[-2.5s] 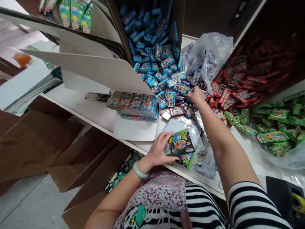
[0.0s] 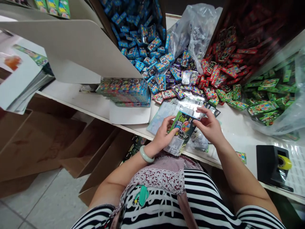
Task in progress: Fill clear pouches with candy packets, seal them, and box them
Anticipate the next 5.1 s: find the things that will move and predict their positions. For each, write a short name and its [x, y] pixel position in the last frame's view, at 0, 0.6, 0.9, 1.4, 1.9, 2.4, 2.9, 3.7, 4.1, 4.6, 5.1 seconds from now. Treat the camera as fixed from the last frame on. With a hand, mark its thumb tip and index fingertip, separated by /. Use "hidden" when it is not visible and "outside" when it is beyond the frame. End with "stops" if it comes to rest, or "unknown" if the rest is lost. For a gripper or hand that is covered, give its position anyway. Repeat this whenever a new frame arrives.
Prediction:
black and green printed clear pouch: [180, 132] [177, 139] [175, 140] [173, 141] [174, 141] [178, 140] [182, 139] [184, 140] [178, 140] [176, 140] [165, 136]
left hand: [179, 129]/[175, 117] [173, 122]/[171, 122] [174, 122]/[173, 121] [175, 123]/[170, 125] [175, 129]/[173, 129] [174, 127]/[175, 125] [175, 122]/[174, 122] [181, 125]/[179, 124] [178, 123]/[178, 124] [181, 125]/[177, 123] [159, 145]/[162, 137]
right hand: [193, 122]/[196, 112] [187, 124]/[188, 125] [185, 125]/[188, 124] [179, 125]/[183, 126] [183, 131]/[184, 130] [184, 128]/[183, 128] [238, 132]/[235, 130] [214, 126]/[215, 128] [181, 123]/[185, 124] [179, 121]/[184, 123] [181, 125]/[181, 124]

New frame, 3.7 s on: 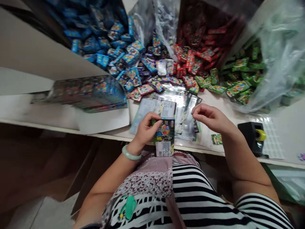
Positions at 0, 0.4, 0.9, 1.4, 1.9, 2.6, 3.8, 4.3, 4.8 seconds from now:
black and green printed clear pouch: [165, 137] [157, 139] [156, 139] [138, 139] [83, 88] [74, 86] stops
stack of printed clear pouches: [145, 110] [145, 110] [145, 110] [145, 110] [145, 110] [146, 119] [143, 110] [154, 114] [155, 126]
left hand: [161, 121]/[158, 120] [157, 120]/[157, 121] [161, 121]/[156, 120] [137, 149]/[141, 139] [82, 97]/[86, 81] [140, 138]/[137, 121] [132, 114]/[132, 116] [148, 126]/[153, 124] [148, 117]/[150, 117]
right hand: [192, 116]/[194, 118] [160, 119]/[164, 119] [158, 117]/[164, 118] [160, 121]/[161, 120] [152, 124]/[153, 125] [152, 125]/[148, 121] [149, 122]/[147, 115] [166, 114]/[163, 114] [173, 110]/[175, 103]

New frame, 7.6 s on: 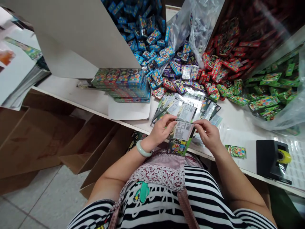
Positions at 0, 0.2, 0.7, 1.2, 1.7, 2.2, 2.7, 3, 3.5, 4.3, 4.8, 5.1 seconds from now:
black and green printed clear pouch: [182, 137] [181, 137] [178, 136] [177, 136] [175, 138] [180, 136] [185, 135] [186, 135] [184, 135] [183, 137] [179, 136] [180, 136]
left hand: [177, 122]/[177, 119] [179, 119]/[177, 121] [177, 118]/[176, 114] [179, 118]/[175, 118] [174, 124]/[172, 122] [177, 123]/[175, 121] [184, 119]/[180, 116] [184, 119]/[180, 117] [183, 120]/[179, 117] [182, 120]/[179, 121] [177, 117]/[176, 118] [183, 121]/[177, 118]
right hand: [194, 125]/[192, 125] [194, 122]/[194, 125] [191, 122]/[191, 120] [186, 121]/[188, 121] [186, 126]/[185, 126] [191, 127]/[188, 123] [230, 127]/[228, 126] [231, 127]/[229, 127] [233, 125]/[232, 127] [197, 120]/[198, 122] [179, 116]/[182, 117] [180, 115]/[182, 117]

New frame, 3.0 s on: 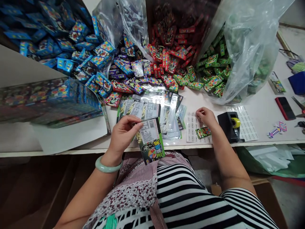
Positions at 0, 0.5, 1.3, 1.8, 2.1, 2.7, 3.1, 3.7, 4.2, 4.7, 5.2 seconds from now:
black and green printed clear pouch: [151, 140] [149, 141] [145, 144] [143, 144] [144, 144] [145, 144] [143, 132] [141, 121] [146, 121] stops
green candy packet: hidden hidden hidden hidden hidden hidden hidden [211, 83] [169, 104] [165, 109] [173, 113]
left hand: [143, 124]/[139, 123] [142, 125]/[137, 124] [139, 126]/[138, 127] [133, 125]/[135, 126] [141, 127]/[135, 125] [141, 127]/[135, 123] unknown
right hand: [196, 113]/[195, 112] [196, 111]/[197, 112] [151, 122]/[154, 123] [136, 122]/[140, 122] [138, 121]/[140, 122] [137, 124]/[140, 125] [196, 85]/[199, 80] [211, 82]/[213, 79] [173, 97]/[175, 96] [168, 104]/[167, 102] [173, 105]/[171, 105]

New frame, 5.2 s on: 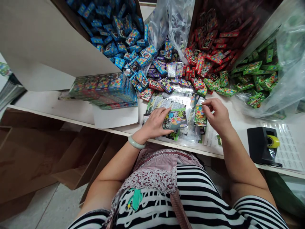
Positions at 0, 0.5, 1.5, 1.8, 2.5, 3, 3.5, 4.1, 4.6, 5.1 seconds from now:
black and green printed clear pouch: [172, 119] [170, 118] [167, 120] [172, 123] [172, 124] [170, 119] [166, 118] stops
green candy packet: [201, 115] [197, 134] [211, 124] [195, 117] [190, 126] hidden hidden hidden hidden hidden
red candy packet: hidden hidden hidden hidden hidden hidden [198, 80] [197, 96] [197, 97] [201, 99]
left hand: [172, 131]/[172, 108] [170, 129]/[167, 107] [167, 131]/[167, 108] [173, 136]/[173, 111] [174, 136]/[173, 112] [172, 132]/[168, 107] [168, 130]/[164, 105] stops
right hand: [202, 107]/[200, 106] [189, 124]/[184, 118] [207, 109]/[205, 108] [200, 108]/[196, 107] [190, 113]/[187, 112] [195, 102]/[191, 104] [195, 84]/[200, 83] [205, 97]/[200, 93] [193, 102]/[200, 93] [196, 109]/[199, 92]

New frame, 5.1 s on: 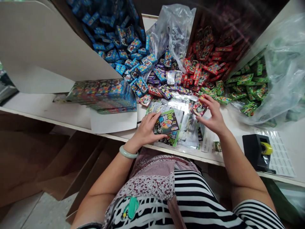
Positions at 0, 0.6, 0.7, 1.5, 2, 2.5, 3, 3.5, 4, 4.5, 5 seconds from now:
black and green printed clear pouch: [163, 123] [167, 127] [167, 127] [167, 126] [164, 126] [155, 120] [159, 121] [165, 127] [163, 123] [156, 127] [153, 124]
red candy packet: [200, 107] [189, 126] [189, 127] [184, 126] hidden hidden hidden hidden hidden hidden hidden
purple candy packet: hidden [166, 93] [166, 93] [166, 93] [165, 92] [180, 102] [186, 111] [185, 126] hidden hidden hidden
blue candy packet: hidden hidden hidden [159, 75] [159, 75] [159, 75] [159, 75] [159, 75] [159, 75] [156, 71] [175, 94]
left hand: [167, 136]/[163, 112] [168, 141]/[168, 116] [168, 142]/[168, 116] [171, 140]/[168, 115] [166, 140]/[159, 113] [160, 134]/[152, 109] [163, 134]/[156, 110] [167, 140]/[165, 115] [167, 137]/[160, 111] [160, 143]/[149, 114] [158, 137]/[148, 112]
right hand: [194, 117]/[197, 101] [193, 135]/[185, 119] [193, 137]/[184, 122] [184, 139]/[181, 120] [167, 94]/[172, 94] [176, 101]/[176, 94] [184, 117]/[185, 103] [186, 134]/[177, 120] [179, 114]/[174, 107] [156, 75]/[158, 75] [176, 93]/[178, 94]

